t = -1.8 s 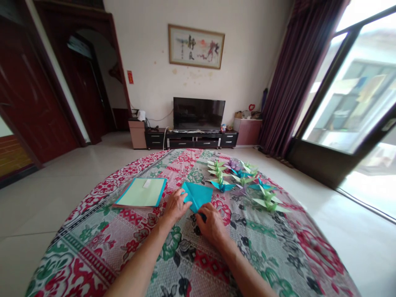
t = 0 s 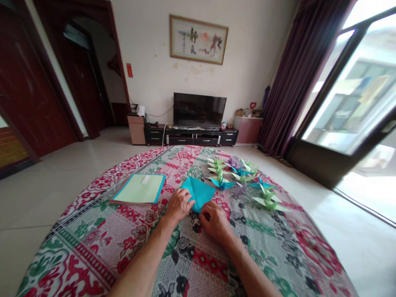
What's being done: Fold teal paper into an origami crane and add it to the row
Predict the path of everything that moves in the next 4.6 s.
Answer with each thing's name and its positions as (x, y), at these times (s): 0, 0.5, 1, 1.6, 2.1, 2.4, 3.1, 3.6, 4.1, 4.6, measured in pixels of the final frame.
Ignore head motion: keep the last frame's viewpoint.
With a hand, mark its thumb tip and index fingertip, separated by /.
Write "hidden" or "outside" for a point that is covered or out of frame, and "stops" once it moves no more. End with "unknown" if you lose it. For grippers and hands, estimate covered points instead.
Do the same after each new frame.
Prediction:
right hand: (203, 214)/(202, 218) (204, 218)/(199, 221) (208, 220)/(197, 220) (209, 221)/(196, 221) (208, 222)/(196, 221) (209, 222)/(197, 224) (206, 222)/(194, 220) (206, 222)/(194, 222) (202, 221)/(197, 225) (198, 212)/(191, 212)

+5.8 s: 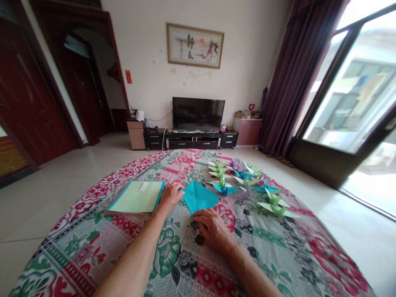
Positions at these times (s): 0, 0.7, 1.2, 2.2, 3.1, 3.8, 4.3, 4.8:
teal origami paper being folded: (200, 197) (201, 197) (198, 203) stops
left hand: (183, 192)/(184, 190) (188, 200)/(192, 198) (186, 206)/(193, 204) (192, 212)/(191, 219) (191, 211)/(196, 205) stops
right hand: (199, 222)/(191, 223) (196, 225)/(188, 225) (220, 216)/(208, 203) (205, 210)/(203, 198) (207, 207)/(203, 199) (204, 205)/(202, 201) stops

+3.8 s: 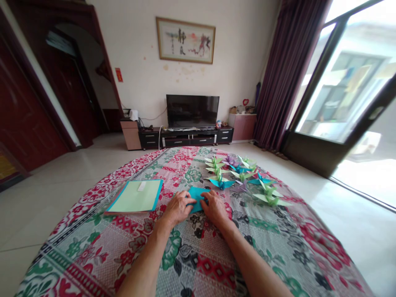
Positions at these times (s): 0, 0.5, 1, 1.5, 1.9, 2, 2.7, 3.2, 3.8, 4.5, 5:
left hand: (192, 206)/(198, 203) (192, 205)/(198, 203) (192, 205)/(197, 202) (185, 206)/(189, 203) (181, 200)/(186, 197) (181, 202)/(186, 197) (193, 203)/(196, 203) (192, 205)/(195, 203) (192, 205)/(195, 204) (178, 224)/(180, 224) (184, 212)/(184, 215)
right hand: (202, 200)/(201, 196) (202, 200)/(200, 196) (202, 199)/(198, 197) (199, 201)/(197, 199) (198, 202)/(197, 200) (198, 202)/(197, 200) (198, 201)/(195, 199) (199, 205)/(198, 206) (197, 203)/(192, 203) (195, 203)/(192, 202) (197, 196)/(194, 197)

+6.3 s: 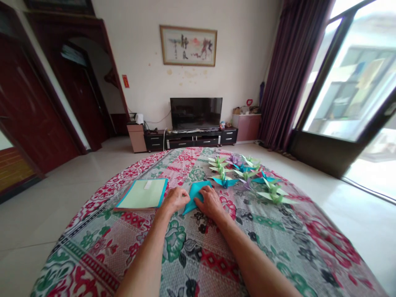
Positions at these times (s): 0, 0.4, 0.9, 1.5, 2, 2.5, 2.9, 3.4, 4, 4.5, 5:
left hand: (186, 200)/(188, 201) (189, 204)/(193, 204) (192, 196)/(195, 194) (196, 197)/(201, 195) (197, 198)/(200, 197) (197, 198)/(201, 195) (200, 197)/(201, 195) (200, 197)/(201, 193) (199, 197)/(201, 193) (197, 196)/(201, 192) (202, 198)/(202, 194)
right hand: (195, 198)/(198, 195) (195, 198)/(197, 196) (197, 199)/(196, 194) (199, 200)/(198, 196) (201, 202)/(198, 195) (203, 201)/(199, 195) (203, 201)/(199, 196) (203, 202)/(202, 202) (203, 209)/(201, 202) stops

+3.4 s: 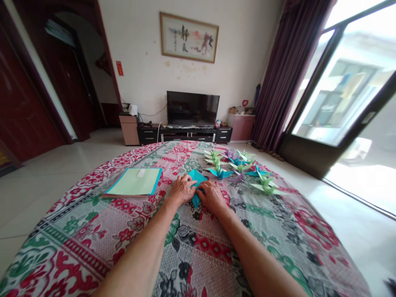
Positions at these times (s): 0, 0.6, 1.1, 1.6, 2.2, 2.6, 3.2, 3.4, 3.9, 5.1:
right hand: (198, 191)/(197, 191) (198, 197)/(196, 191) (198, 197)/(197, 191) (198, 197)/(197, 192) (197, 202)/(197, 190) (201, 204)/(197, 203) (202, 212)/(196, 206) (202, 214)/(195, 210) (199, 221)/(198, 227) (200, 195)/(196, 195)

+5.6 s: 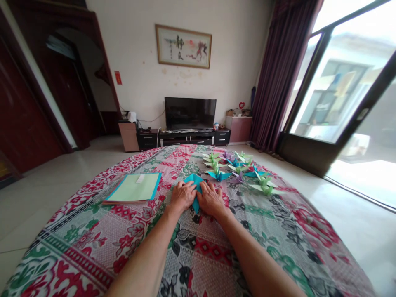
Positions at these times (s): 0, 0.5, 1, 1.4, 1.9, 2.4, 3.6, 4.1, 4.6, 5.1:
teal origami paper being folded: (195, 188) (196, 184) (192, 180) (191, 179) (192, 182) (190, 188) (191, 190) (192, 191) stops
left hand: (195, 191)/(197, 188) (192, 186)/(194, 177) (187, 188)/(188, 173) (185, 184)/(184, 172) (180, 191)/(181, 176) (179, 198)/(186, 198) (173, 197)/(186, 188) (174, 197)/(188, 188) (177, 195)/(187, 191) (178, 195)/(185, 191)
right hand: (199, 192)/(198, 188) (195, 193)/(202, 180) (200, 192)/(201, 177) (202, 190)/(199, 182) (207, 185)/(204, 178) (202, 187)/(196, 189) (203, 200)/(197, 202) (198, 205)/(194, 195) (200, 205)/(193, 197) (188, 210)/(190, 203)

